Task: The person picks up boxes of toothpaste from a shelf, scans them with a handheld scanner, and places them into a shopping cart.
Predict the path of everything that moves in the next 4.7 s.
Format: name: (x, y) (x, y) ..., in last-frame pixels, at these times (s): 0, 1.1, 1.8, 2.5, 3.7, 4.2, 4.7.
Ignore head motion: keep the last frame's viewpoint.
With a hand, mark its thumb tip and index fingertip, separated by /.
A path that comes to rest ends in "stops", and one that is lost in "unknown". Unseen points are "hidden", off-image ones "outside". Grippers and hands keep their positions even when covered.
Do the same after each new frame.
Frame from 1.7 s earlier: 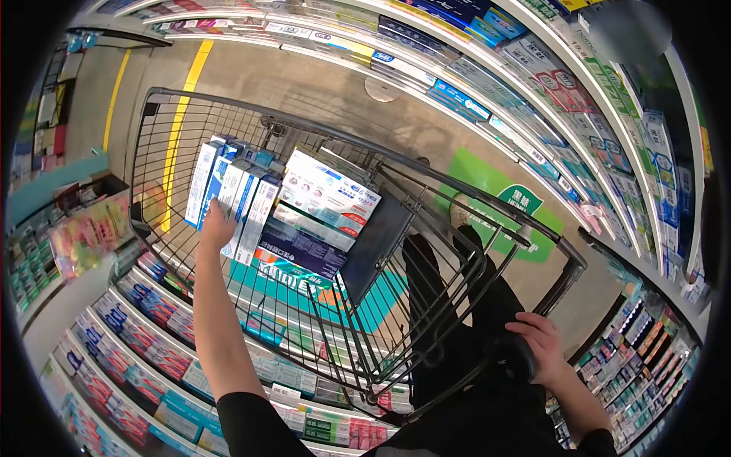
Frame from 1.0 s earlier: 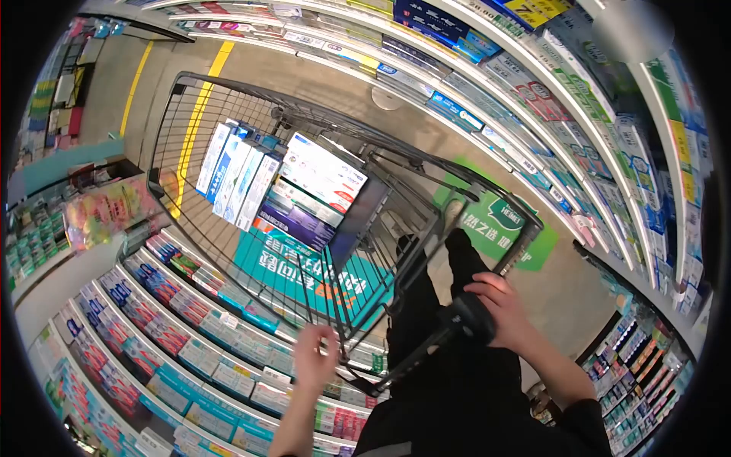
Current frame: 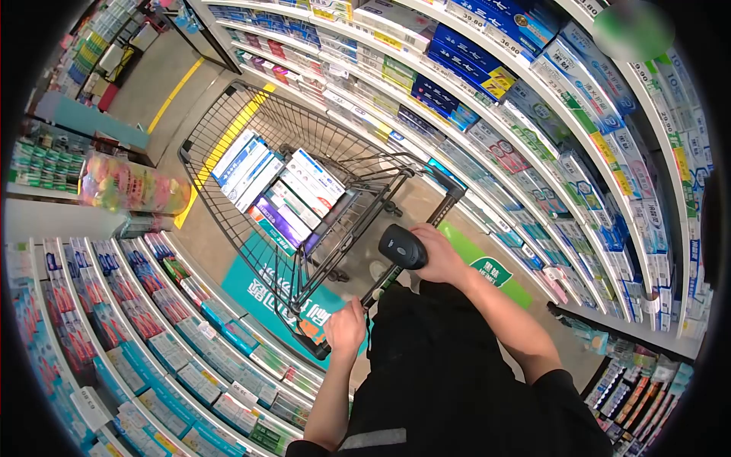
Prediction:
wire shopping cart: (303, 200) (270, 193) (228, 189) (219, 179) (215, 169) (237, 175) (238, 169)
black handheld barcode scanner: (403, 247) (371, 222) (290, 209) (271, 199) (270, 182) (272, 175) (275, 177)
blue toothpaste box with yellow end: (445, 101) (445, 101) (445, 101) (445, 101) (445, 101) (445, 101) (461, 71)
left hand: (355, 298)/(355, 312) (312, 286)/(315, 302) (260, 264)/(261, 280) (236, 242)/(231, 257) (398, 52)/(407, 35) (451, 60)/(472, 39) (450, 51)/(460, 31)
right hand: (414, 263)/(406, 239) (389, 229)/(370, 212) (314, 225)/(305, 209) (292, 215)/(284, 198) (297, 194)/(284, 181) (297, 193)/(289, 183) (300, 192)/(292, 184)

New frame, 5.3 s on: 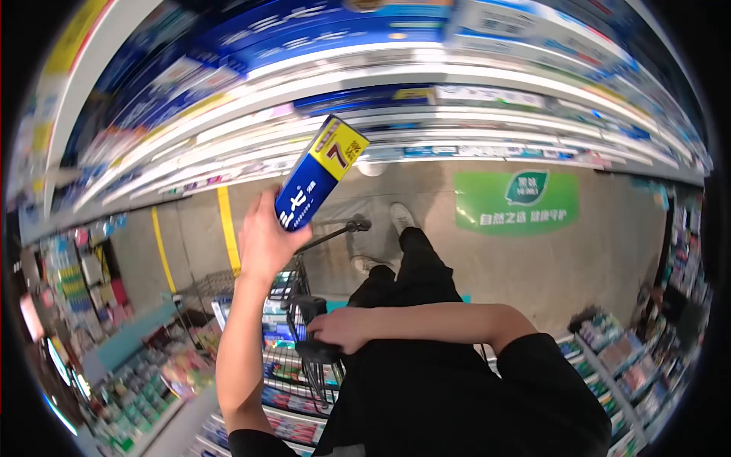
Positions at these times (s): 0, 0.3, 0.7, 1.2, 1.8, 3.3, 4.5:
wire shopping cart: (268, 331) (258, 332) (258, 332) (258, 332) (250, 341) stops
black handheld barcode scanner: (316, 351) (319, 318) (270, 337) (286, 357) (302, 349) (291, 352) (275, 345)
blue toothpaste box with yellow end: (319, 174) (245, 297) (241, 369) (246, 391) (203, 351) (211, 334) (211, 334)
left hand: (303, 224)/(279, 189) (251, 326)/(240, 293) (240, 393)/(256, 361) (252, 403)/(259, 383) (210, 351)/(206, 346) (233, 365)/(232, 365) (307, 385)/(318, 388)
right hand: (343, 348)/(320, 338) (339, 331)/(321, 314) (291, 356)/(273, 339) (300, 362)/(280, 350) (310, 358)/(295, 342) (301, 366)/(288, 347) (292, 342)/(280, 337)

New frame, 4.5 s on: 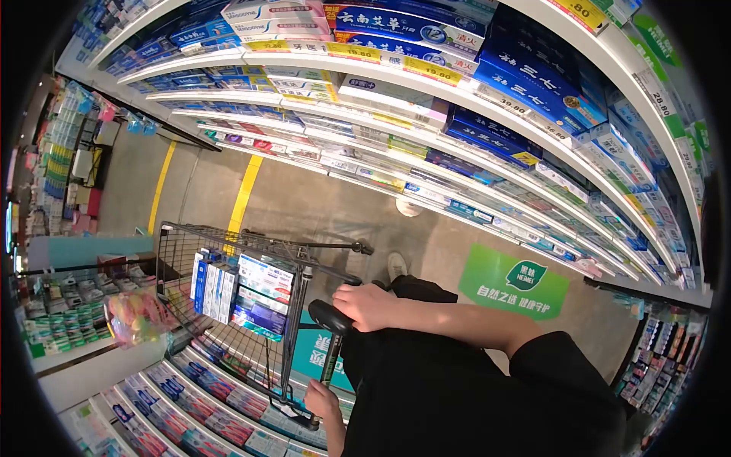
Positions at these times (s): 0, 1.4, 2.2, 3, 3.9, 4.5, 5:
wire shopping cart: (251, 308) (225, 294) (223, 289) (252, 283) (239, 273) (228, 275) (230, 276)
black handheld barcode scanner: (329, 316) (288, 315) (281, 309) (290, 305) (289, 306) hidden hidden
left hand: (312, 379)/(318, 387) (283, 374)/(287, 381) (269, 217)/(266, 209) (381, 112)/(388, 90) (346, 115)/(349, 96) (379, 103)/(379, 103) (384, 96)/(377, 108)
right hand: (351, 319)/(342, 309) (296, 317)/(287, 302) (305, 318)/(297, 305) (316, 315)/(307, 298) (314, 309)/(300, 295) stops

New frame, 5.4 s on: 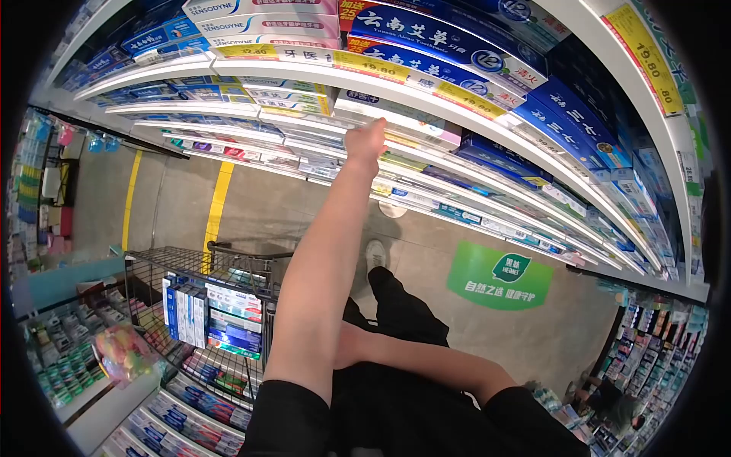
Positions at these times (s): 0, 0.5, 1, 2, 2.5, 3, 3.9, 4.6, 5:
black handheld barcode scanner: hidden hidden (314, 359) (307, 358) (307, 356) (310, 355) (321, 347) (315, 243) (256, 283)
white floral toothpaste twin pack: (400, 119) (400, 119) (400, 119) (400, 122) (397, 128) (389, 138) (239, 260) (275, 308) (278, 337)
left hand: (384, 120)/(372, 125) (355, 116)/(338, 108) (353, 123)/(338, 112) (355, 106)/(343, 115) (354, 117)/(349, 122) (344, 130)/(343, 139) (211, 295)/(193, 279) (233, 355)/(216, 339) (243, 372)/(239, 358)
right hand: (321, 355)/(305, 345) (330, 361)/(302, 339) (329, 360)/(305, 342) (325, 359)/(312, 345) (325, 357)/(311, 344) (327, 357)/(311, 344) (335, 370)/(318, 338) (307, 274)/(308, 242) (273, 316)/(257, 290)

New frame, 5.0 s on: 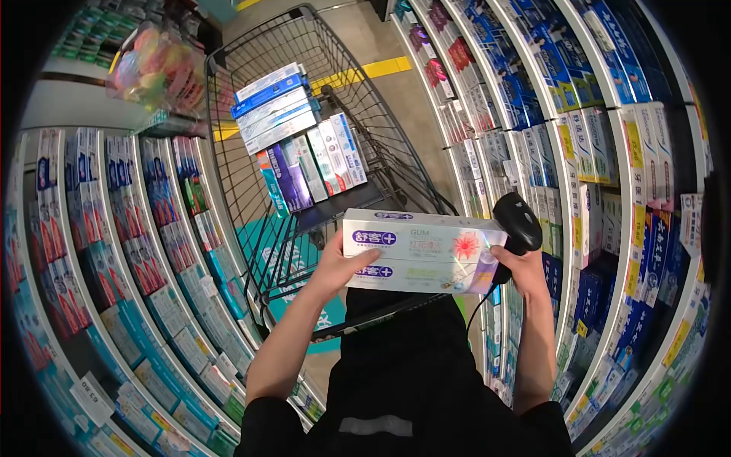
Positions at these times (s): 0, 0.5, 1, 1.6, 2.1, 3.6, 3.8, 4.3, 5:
wire shopping cart: (320, 171) (320, 171) (326, 182) (325, 175) (316, 181) (297, 178) (299, 181) (304, 181) (309, 166)
black handheld barcode scanner: (517, 223) (451, 218) (430, 289) (430, 288) (435, 287) (429, 277) (429, 278) (429, 281) (417, 287)
white floral toothpaste twin pack: (423, 252) (313, 185) (310, 188) (312, 187) (311, 189) (301, 188) (305, 187) (299, 190) (297, 190)
left hand: (378, 252)/(372, 230) (274, 191)/(273, 188) (284, 191)/(280, 187) (293, 191)/(280, 188) (295, 199)/(280, 200) (291, 200)/(274, 205) (291, 200)/(277, 204) (289, 198)/(273, 200) (344, 176)/(342, 166)
right hand: (492, 251)/(500, 221) (436, 246)/(435, 228) (430, 315)/(429, 288) (429, 312)/(426, 286) (429, 311)/(430, 290) (426, 304)/(419, 281) (426, 303)/(420, 282) (425, 307)/(423, 292) (414, 305)/(419, 279)

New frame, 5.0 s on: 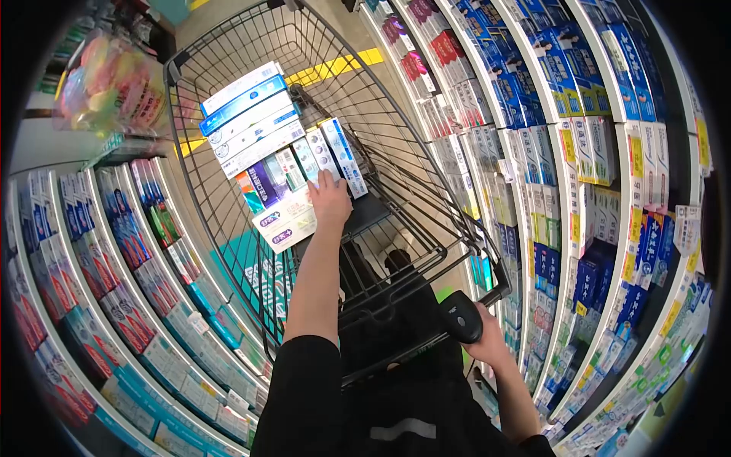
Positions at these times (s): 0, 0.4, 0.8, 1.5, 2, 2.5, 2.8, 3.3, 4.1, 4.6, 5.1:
wire shopping cart: (326, 200) (334, 195) (348, 200) (312, 153) (316, 130) (316, 115) (316, 115) (316, 115) (316, 115) (296, 115) (290, 112)
black handheld barcode scanner: (460, 316) (461, 318) (462, 311) (534, 307) (549, 283) (570, 270) (567, 280) (564, 279) (573, 218) (474, 197) (472, 192)
white floral toothpaste twin pack: (295, 217) (289, 218) (286, 203) (275, 161) stops
white and green toothpaste box: (601, 150) (601, 150) (601, 150) (601, 150) (601, 150) (601, 160) (601, 166) (600, 176) (478, 181) (242, 96) (256, 123)
left hand: (345, 194)/(341, 183) (341, 197)/(339, 185) (358, 201)/(351, 194) (429, 305)/(418, 286) (440, 277)/(421, 261) (597, 190)/(612, 188) (596, 171)/(606, 158) (602, 167)/(611, 169) (490, 167)/(475, 154) (246, 106)/(237, 92) (257, 132)/(252, 117)
right hand: (459, 333)/(462, 308) (460, 335)/(460, 309) (464, 332)/(469, 305) (519, 328)/(526, 313) (542, 298)/(545, 291) (566, 283)/(568, 278) (562, 290)/(567, 284) (559, 290)/(565, 282) (567, 246)/(571, 216) (480, 211)/(472, 178) (467, 201)/(464, 178)

